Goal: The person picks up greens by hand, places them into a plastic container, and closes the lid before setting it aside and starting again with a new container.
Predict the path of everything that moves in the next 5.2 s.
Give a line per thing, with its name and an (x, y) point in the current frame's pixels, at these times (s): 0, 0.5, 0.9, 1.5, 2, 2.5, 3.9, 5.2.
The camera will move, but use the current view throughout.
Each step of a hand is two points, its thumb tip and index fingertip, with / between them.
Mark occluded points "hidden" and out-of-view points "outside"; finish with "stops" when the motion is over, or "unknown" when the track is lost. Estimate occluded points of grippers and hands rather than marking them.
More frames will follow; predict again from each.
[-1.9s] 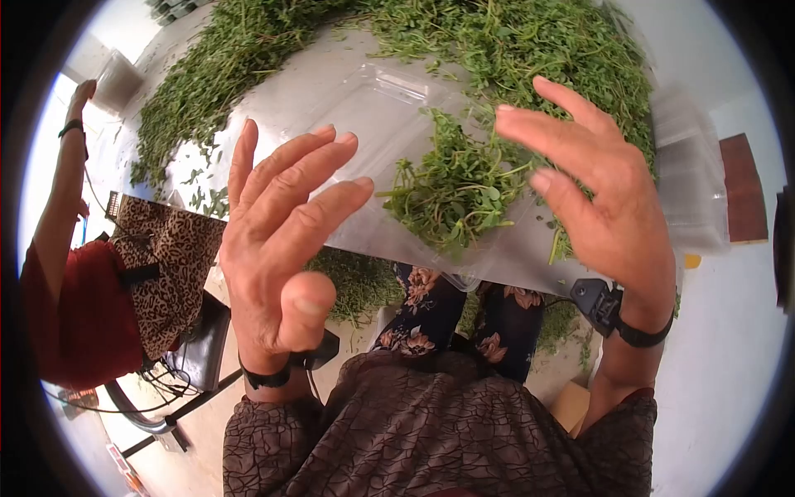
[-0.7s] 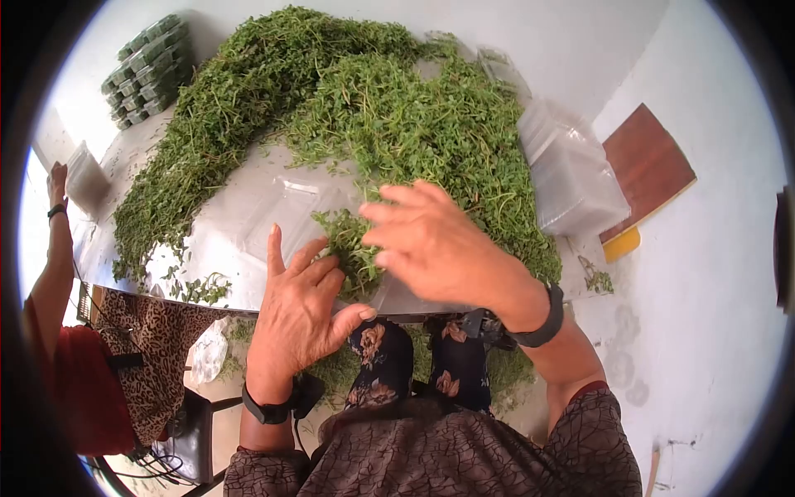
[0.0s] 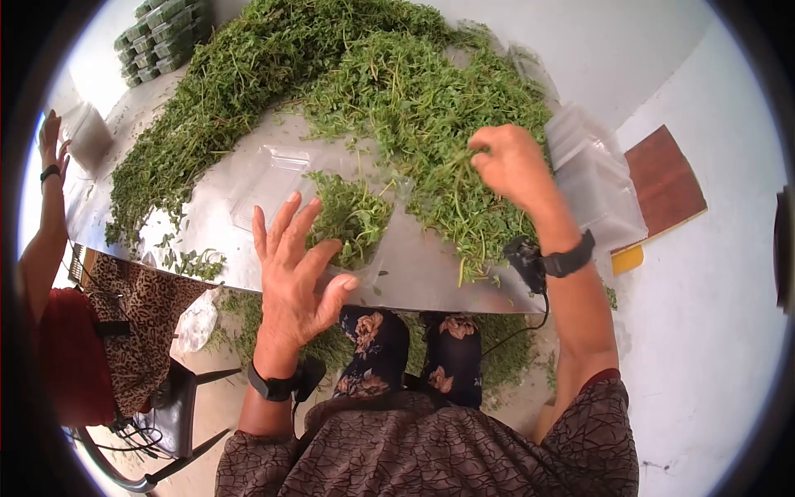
small bunch of leafy greens: hidden hidden (498, 162) (508, 204) (496, 231) (475, 242) (516, 299) (434, 374)
left hand: (359, 276)/(331, 247) (361, 291)/(326, 239) (351, 284)/(327, 237) (475, 270)/(464, 221) (470, 263)/(467, 257) (453, 269)/(449, 274) (432, 294)/(451, 296) (405, 360)/(414, 354)
right hand: (476, 158)/(473, 152) (458, 191)/(472, 168) (496, 157)/(496, 151) (518, 187)/(519, 177) (510, 221)/(506, 193) (490, 237)/(479, 201) (517, 301)/(504, 282) (428, 375)/(415, 375)

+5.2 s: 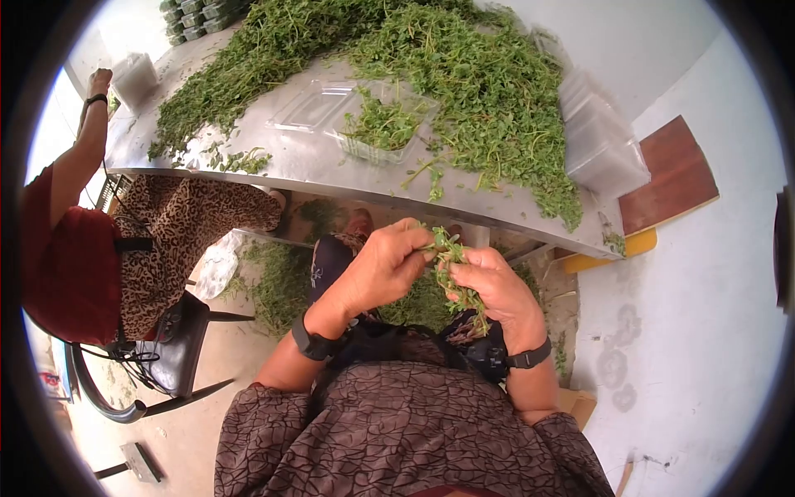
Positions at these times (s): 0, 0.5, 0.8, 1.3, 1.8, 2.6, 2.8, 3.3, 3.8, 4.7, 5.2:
small bunch of leafy greens: (452, 267) (444, 260) (438, 250) (471, 174) (411, 93) (389, 99) (389, 99) hidden hidden hidden hidden
left hand: (426, 250)/(435, 244) (418, 266)/(423, 250) (416, 236)/(411, 236) (357, 113)/(364, 89) (334, 129)/(341, 104) (390, 129)/(379, 115) (387, 135)/(376, 124) (390, 141)/(380, 127) (410, 194)/(401, 179) (411, 259)/(420, 262) (415, 250)/(414, 243)
right hand: (446, 265)/(434, 270) (438, 264)/(444, 279) (433, 257)/(434, 262) (467, 166)/(460, 169) (428, 92)/(424, 81) (443, 160)/(433, 146) (450, 155)/(439, 146) (392, 121)/(389, 115) (465, 88)/(459, 70) (493, 68)/(500, 68) (496, 123)/(500, 116)

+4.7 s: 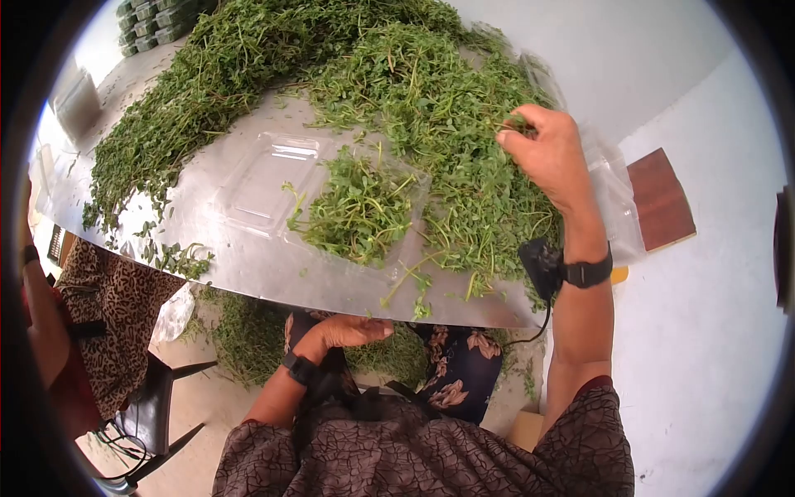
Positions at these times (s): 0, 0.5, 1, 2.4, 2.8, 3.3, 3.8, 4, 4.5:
long leafy green sprig: hidden hidden hidden (500, 208) (492, 148) (367, 187) hidden hidden hidden
left hand: (382, 332)/(390, 330) (390, 342)/(388, 330) (357, 336)/(358, 330) (352, 324)/(351, 319) (354, 323)/(351, 318) (354, 323)/(353, 319) (350, 325)/(349, 321) (349, 327)/(348, 323) (368, 344)/(372, 339)
right hand: (502, 137)/(509, 137) (490, 199)/(496, 189) (489, 236)/(500, 215) (521, 220)/(516, 209) (513, 170)/(505, 149) (480, 217)/(483, 194) (506, 243)/(507, 240) (502, 237)/(498, 227) (498, 219)/(497, 221)

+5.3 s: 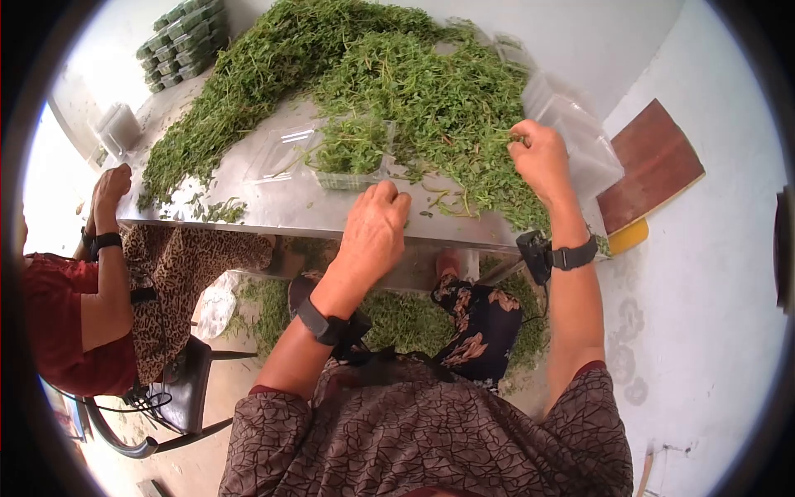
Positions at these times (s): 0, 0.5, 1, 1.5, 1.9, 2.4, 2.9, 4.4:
small leafy green sprig: (513, 139) (453, 199) (392, 232) (378, 244) (381, 260) (431, 278) (337, 178) hidden
left hand: (395, 214)/(404, 200) (418, 201)/(435, 206) (380, 210)/(394, 214) (369, 221)/(383, 233) (386, 247)/(400, 266) (445, 299)/(450, 292) (363, 182)/(362, 189) (324, 187)/(330, 167)
right hand: (517, 146)/(513, 137) (466, 199)/(463, 193) (430, 245)/(440, 204) (423, 276)/(420, 255) (481, 264)/(465, 266) (465, 273)/(452, 268) (481, 260)/(466, 248) (436, 280)/(427, 283)

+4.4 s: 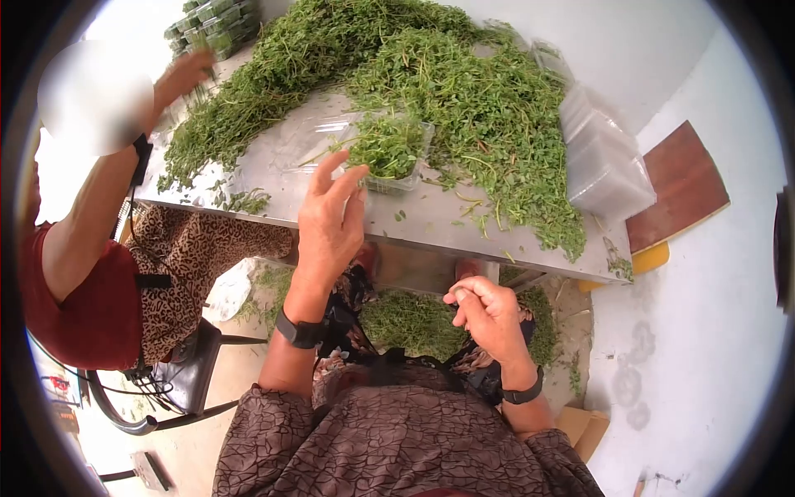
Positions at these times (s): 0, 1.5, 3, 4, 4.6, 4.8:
clear plastic clamshell container: (361, 148) (348, 173) (355, 165) stops
left hand: (354, 187)/(361, 167) (379, 211)/(375, 180) (349, 266)/(345, 242) (294, 231)/(303, 211) (339, 218)/(337, 200) (367, 230)/(364, 208)
right hand: (460, 292)/(450, 293) (492, 110)/(501, 84) (397, 132)/(395, 131) (405, 193)/(400, 174) (369, 181)/(373, 183) (362, 181)/(366, 190)

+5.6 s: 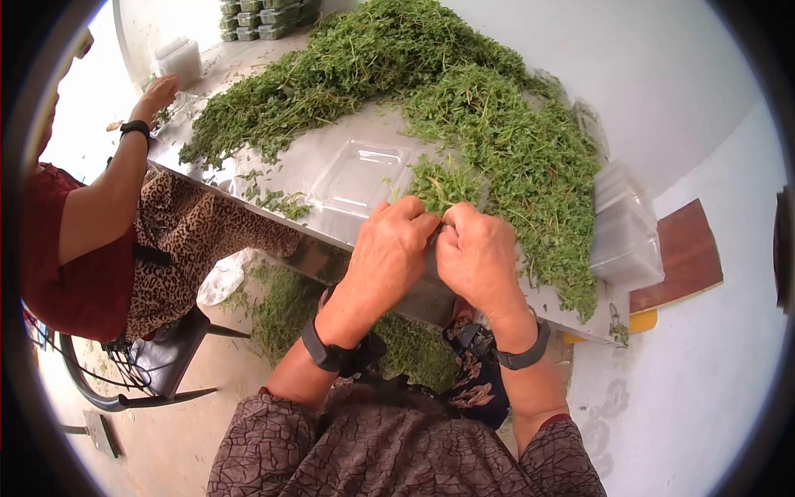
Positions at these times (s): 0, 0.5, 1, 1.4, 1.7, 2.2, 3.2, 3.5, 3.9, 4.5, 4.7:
left hand: (420, 232)/(433, 220) (408, 224)/(418, 195) (391, 249)/(399, 225) (422, 242)/(444, 217) (438, 237)/(464, 219) (440, 235)/(453, 224) (432, 234)/(447, 220) (425, 225)/(448, 209) (427, 230)/(439, 200) (428, 237)/(427, 221) (417, 233)/(415, 210)
right hand: (449, 231)/(450, 229) (517, 179)/(511, 168) (481, 236)/(482, 220) (472, 249)/(473, 230) (477, 243)/(477, 232) (477, 246)/(479, 234) (463, 232)/(467, 230) (501, 191)/(497, 188) (464, 188)/(462, 182) (472, 194)/(468, 192) (495, 181)/(494, 167)

